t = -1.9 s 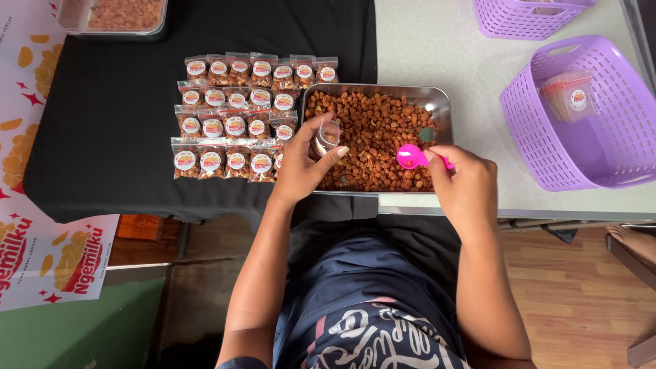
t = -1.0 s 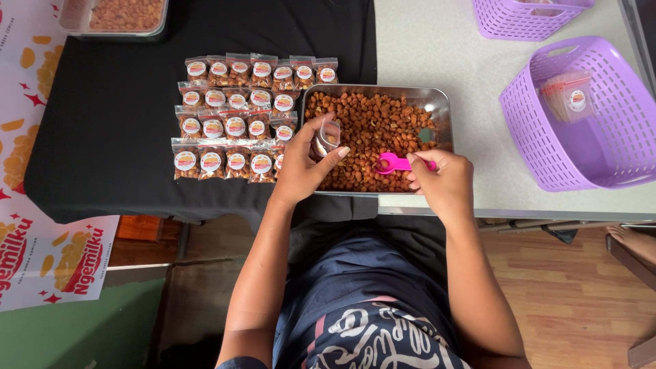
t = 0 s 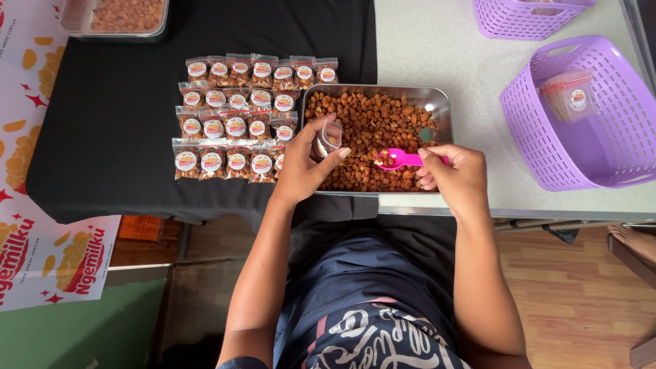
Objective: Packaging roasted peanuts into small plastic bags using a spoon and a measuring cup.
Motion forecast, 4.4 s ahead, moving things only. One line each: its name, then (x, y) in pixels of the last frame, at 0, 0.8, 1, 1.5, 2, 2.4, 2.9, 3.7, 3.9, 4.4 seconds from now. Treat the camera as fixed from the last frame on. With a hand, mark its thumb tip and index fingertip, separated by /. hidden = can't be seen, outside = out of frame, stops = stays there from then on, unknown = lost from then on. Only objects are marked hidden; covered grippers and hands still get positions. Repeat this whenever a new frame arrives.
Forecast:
pink plastic measuring spoon: (404, 159) (376, 130) (369, 131) (366, 136) (353, 134) (351, 131) (392, 141) (409, 160) (401, 158) (402, 155)
left hand: (345, 150)/(332, 116) (345, 151)/(334, 114) (346, 150)/(334, 115) (348, 152)/(337, 118) (350, 153)/(339, 122) (345, 148)/(335, 121) (335, 143)/(327, 134) (339, 144)/(332, 137) (339, 150)/(333, 133) (328, 145)/(331, 129)
right hand: (423, 152)/(421, 150) (400, 129)/(395, 125) (390, 133)/(386, 127) (381, 138)/(379, 130) (369, 147)/(358, 139) (375, 144)/(359, 135) (407, 148)/(406, 141) (421, 158)/(416, 155) (410, 157)/(406, 155) (415, 150)/(414, 149)

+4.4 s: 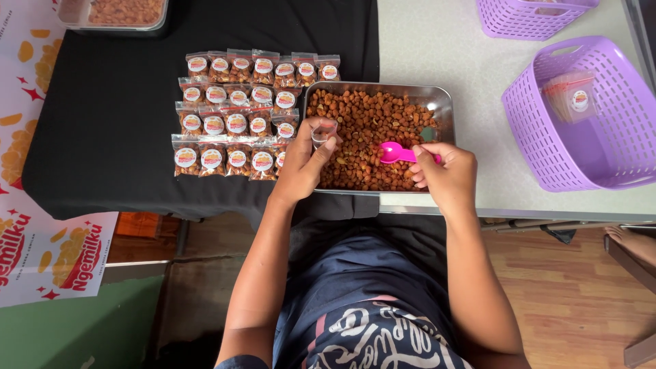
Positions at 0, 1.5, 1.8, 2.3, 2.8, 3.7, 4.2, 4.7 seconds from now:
pink plastic measuring spoon: (403, 154) (368, 134) (363, 136) (420, 163) (421, 164) (430, 163) stops
small clear zip bag with round sticker: (322, 136) (332, 142) (333, 142) (336, 142) (354, 151) (365, 168) stops
left hand: (330, 142)/(333, 126) (348, 153)/(340, 130) (350, 155)/(341, 129) (348, 156)/(342, 133) (372, 168)/(367, 139) (380, 181)/(377, 157) (380, 177)/(378, 158) (381, 173)/(383, 155)
right hand: (416, 149)/(416, 148) (386, 138)/(380, 128) (382, 145)/(374, 136) (435, 155)/(433, 153) (439, 164)/(443, 162) (376, 173)/(381, 162) (373, 171)/(378, 163) (378, 170)/(381, 169)

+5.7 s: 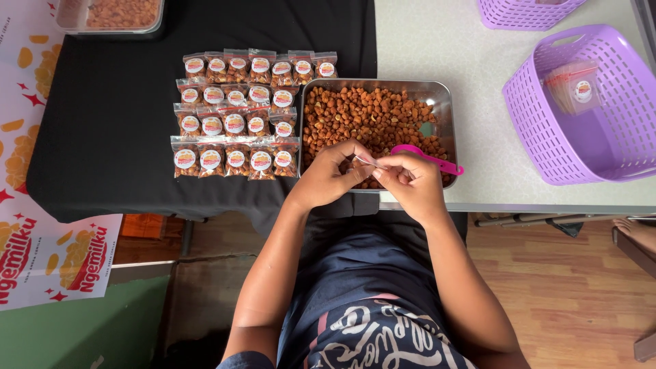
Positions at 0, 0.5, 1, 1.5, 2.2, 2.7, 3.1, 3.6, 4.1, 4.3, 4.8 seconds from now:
small clear zip bag with round sticker: (366, 165) (365, 165) (365, 171) (364, 172) (361, 173) (369, 170) (368, 147) (379, 67) (359, 51) (355, 49) (350, 58)
left hand: (370, 167)/(374, 162) (372, 169)/(377, 162) (379, 188)/(376, 150) (383, 192)/(379, 148) (383, 192)/(381, 140) (379, 183)/(376, 136) (376, 162)/(366, 127) (369, 122)/(338, 71) (349, 104)/(340, 94) (348, 102)/(341, 95) (344, 113)/(334, 100)
right hand: (376, 172)/(377, 163) (380, 171)/(379, 166) (375, 172)/(375, 167) (374, 172)/(375, 167) (375, 174)/(377, 168) (382, 165)/(384, 156) (378, 153)/(385, 134) (384, 63)/(390, 60) (358, 46)/(364, 37) (352, 43)/(362, 34) (370, 47)/(377, 42)

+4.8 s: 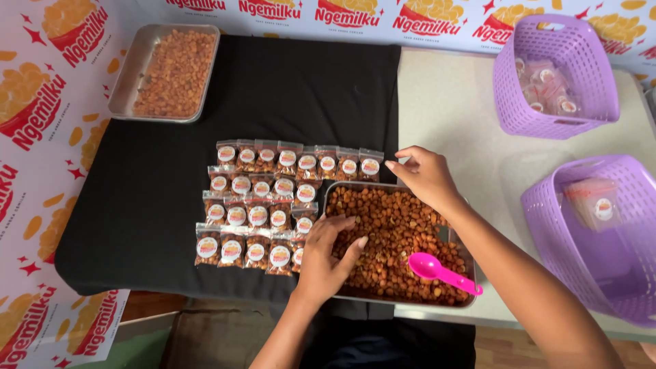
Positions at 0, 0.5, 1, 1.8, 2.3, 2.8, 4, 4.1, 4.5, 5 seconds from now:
small clear zip bag with round sticker: (602, 206) (602, 206) (602, 206) (602, 206) (602, 206) (602, 206) (602, 206) (594, 201) (598, 204) (577, 177)
left hand: (363, 239)/(354, 223) (368, 260)/(355, 239) (370, 254)/(354, 240) (371, 249)/(355, 228) (373, 248)/(355, 231) (370, 248)/(354, 232) (368, 253)/(356, 225) stops
right hand: (390, 164)/(397, 156) (435, 231)/(457, 199) (436, 232)/(453, 203) (434, 232)/(445, 197) (433, 232)/(445, 199) (441, 225)/(449, 203) (609, 222)/(606, 218) (608, 224)/(606, 218) (619, 207)/(622, 204) (602, 174)/(603, 184)

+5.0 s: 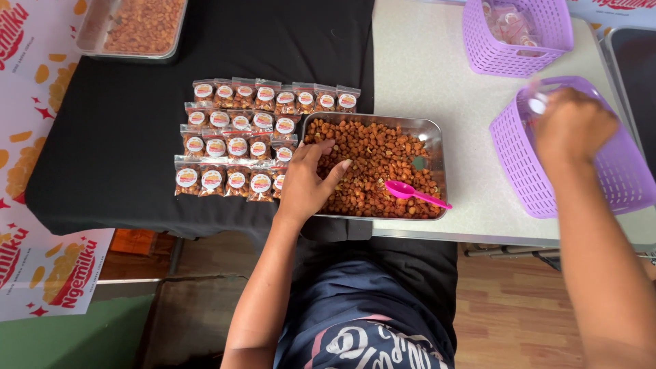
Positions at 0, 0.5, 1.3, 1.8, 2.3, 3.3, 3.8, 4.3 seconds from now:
small clear zip bag with round sticker: (537, 100) (578, 115) (565, 131) (431, 105) (348, 161) (353, 178) (353, 182) (348, 183)
left hand: (345, 164)/(332, 144) (344, 164)/(330, 144) (346, 164)/(333, 144) (359, 171)/(339, 145) (344, 166)/(341, 161) (353, 179)/(347, 176) stops
right hand: (559, 95)/(560, 105) (612, 111)/(615, 110) (570, 136)/(579, 135) (451, 120)/(442, 122) (363, 179)/(358, 177) (361, 185)/(365, 179) (360, 191)/(360, 183) (355, 191)/(351, 182)

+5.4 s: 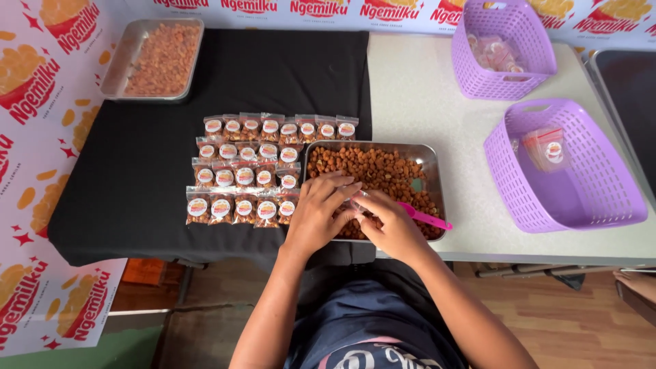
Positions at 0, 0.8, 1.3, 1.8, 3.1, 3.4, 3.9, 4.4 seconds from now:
right hand: (363, 219)/(350, 198) (357, 225)/(354, 219) (354, 223)/(353, 218) (362, 213)/(355, 211) (346, 247)/(352, 228) (345, 243)/(350, 220) (346, 239)/(346, 206) (347, 238)/(348, 202)

